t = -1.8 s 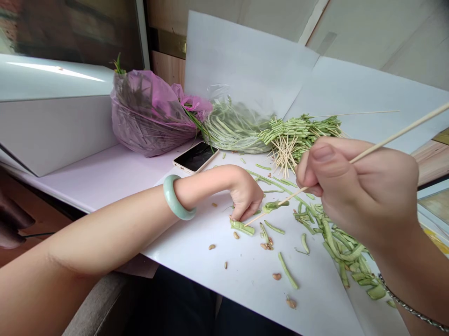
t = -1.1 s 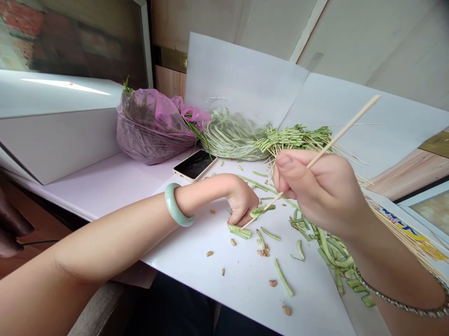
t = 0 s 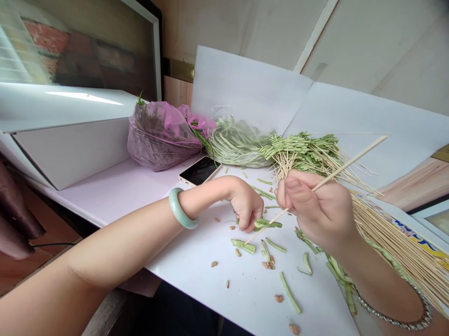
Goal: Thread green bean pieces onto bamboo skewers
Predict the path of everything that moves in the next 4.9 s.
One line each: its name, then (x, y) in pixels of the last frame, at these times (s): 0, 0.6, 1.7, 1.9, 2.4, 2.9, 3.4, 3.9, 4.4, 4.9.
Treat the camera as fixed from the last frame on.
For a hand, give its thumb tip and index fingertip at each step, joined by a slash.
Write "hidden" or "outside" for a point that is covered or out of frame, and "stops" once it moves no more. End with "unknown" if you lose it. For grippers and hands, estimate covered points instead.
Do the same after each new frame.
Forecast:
bamboo skewer with bean pieces: (305, 197) (332, 174) (315, 187) (308, 188) (301, 182) (395, 170) (342, 181) (349, 182) (349, 181) (345, 182)
thick green bean piece: (243, 246) (277, 165) (277, 167) (271, 170) (265, 169) hidden hidden hidden hidden hidden
left hand: (260, 214)/(262, 204) (281, 159)/(275, 174) (293, 176)/(282, 186) (292, 179)/(281, 179) (288, 176)/(279, 180) (247, 181)/(254, 179) (244, 208)/(249, 210) (237, 197)/(242, 208) (224, 183)/(227, 185) (234, 186)/(239, 187)
right hand: (284, 178)/(293, 211) (371, 158)/(355, 177) unknown

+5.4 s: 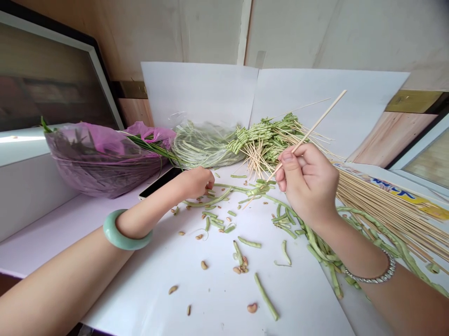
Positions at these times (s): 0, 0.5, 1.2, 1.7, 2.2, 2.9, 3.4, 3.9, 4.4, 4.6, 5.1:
bamboo skewer with bean pieces: (289, 155) (304, 156) (287, 162) (280, 165) (293, 159) (314, 149) (320, 149) (290, 157) (292, 163) (289, 162) (268, 157)
short green bean piece: hidden (242, 224) (244, 229) (244, 229) (245, 220) (254, 210) (260, 215) (256, 212) (253, 217) (251, 217) (250, 211)
slender green bean piece: hidden hidden hidden hidden (239, 190) (237, 189) (243, 228) stops
left hand: (202, 190)/(211, 192) (238, 225)/(244, 225) (238, 232)/(242, 232) (239, 229)/(240, 225) (207, 195)/(213, 197) (220, 191)/(226, 194) (241, 223)/(247, 222) (232, 231)/(237, 229) (230, 227)/(234, 229) stops
right hand: (283, 153)/(282, 164) (304, 143)/(300, 161) (281, 161)/(278, 177) (273, 168)/(271, 182) (293, 148)/(288, 163) (315, 133)/(312, 152) (321, 129)/(319, 148) (285, 157)/(278, 174) (283, 166)/(277, 182) (278, 169)/(272, 183) (264, 158)/(261, 173)

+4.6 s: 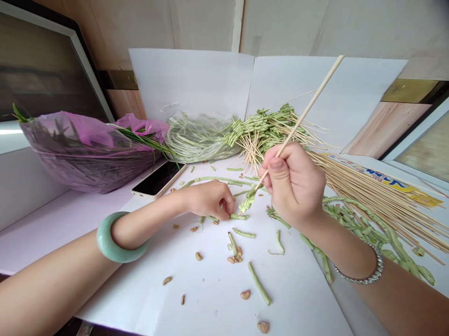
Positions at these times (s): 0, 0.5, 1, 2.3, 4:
bamboo skewer with bean pieces: (282, 149) (261, 145) (255, 151) (222, 152) (225, 169)
short green bean piece: (243, 207) (243, 201) (244, 195) hidden hidden
slender green bean piece: (239, 217) (238, 217) (240, 215) (217, 149) (221, 165)
left hand: (223, 217)/(229, 221) (223, 217)/(228, 222) (226, 215)/(229, 221) (183, 136)/(187, 138) unknown
right hand: (271, 157)/(265, 172) (257, 146)/(254, 162) (254, 143)/(254, 156) (263, 160)/(264, 161) (235, 182)/(232, 181)

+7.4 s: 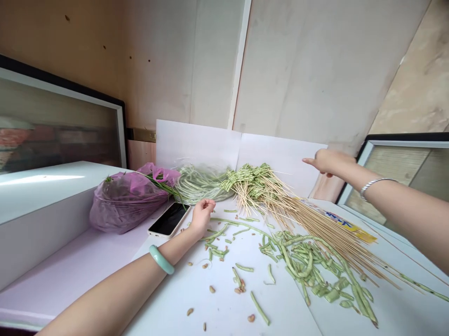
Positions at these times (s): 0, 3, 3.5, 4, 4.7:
long green bean: (239, 223) (239, 223) (239, 223) (227, 220) (211, 225)
left hand: (215, 200)/(214, 198) (209, 202)/(207, 199) (207, 210)/(206, 208) (205, 215)/(204, 211) (208, 188)/(208, 187)

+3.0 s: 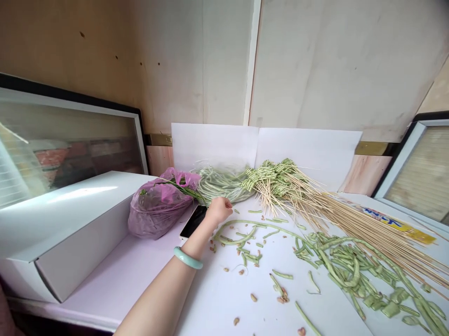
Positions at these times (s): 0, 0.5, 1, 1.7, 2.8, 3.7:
bare bamboo skewer: hidden hidden (318, 240) hidden hidden (297, 262)
long green bean: (254, 223) (254, 223) (257, 223) (243, 232) (240, 216) (236, 217)
left hand: (234, 203)/(231, 200) (232, 212)/(230, 209) (230, 216)/(228, 212) (232, 190)/(231, 188) (244, 194)/(237, 192) (246, 206)/(242, 200)

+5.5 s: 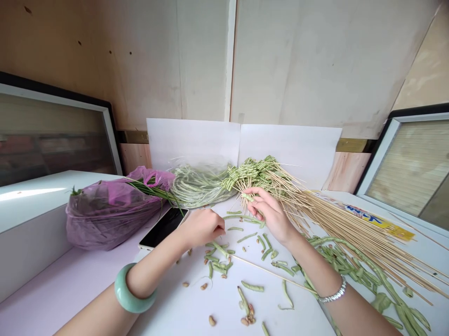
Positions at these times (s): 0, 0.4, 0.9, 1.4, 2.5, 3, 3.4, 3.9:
long green bean: (220, 248) (231, 213) (231, 224) (252, 228) (233, 223) (232, 218) (230, 227) (228, 225)
left hand: (222, 232)/(223, 235) (235, 219)/(229, 209) (239, 233)/(226, 243) (225, 198)/(226, 218) (230, 237)/(221, 241) (226, 211)/(230, 217) (234, 220)/(233, 229) (233, 232)/(223, 233)
right hand: (251, 201)/(245, 197) (237, 213)/(232, 210) (231, 229)/(235, 237) (239, 214)/(231, 212) (232, 227)/(239, 236) (237, 219)/(228, 212) (229, 221)/(227, 212) (229, 224)/(232, 228)

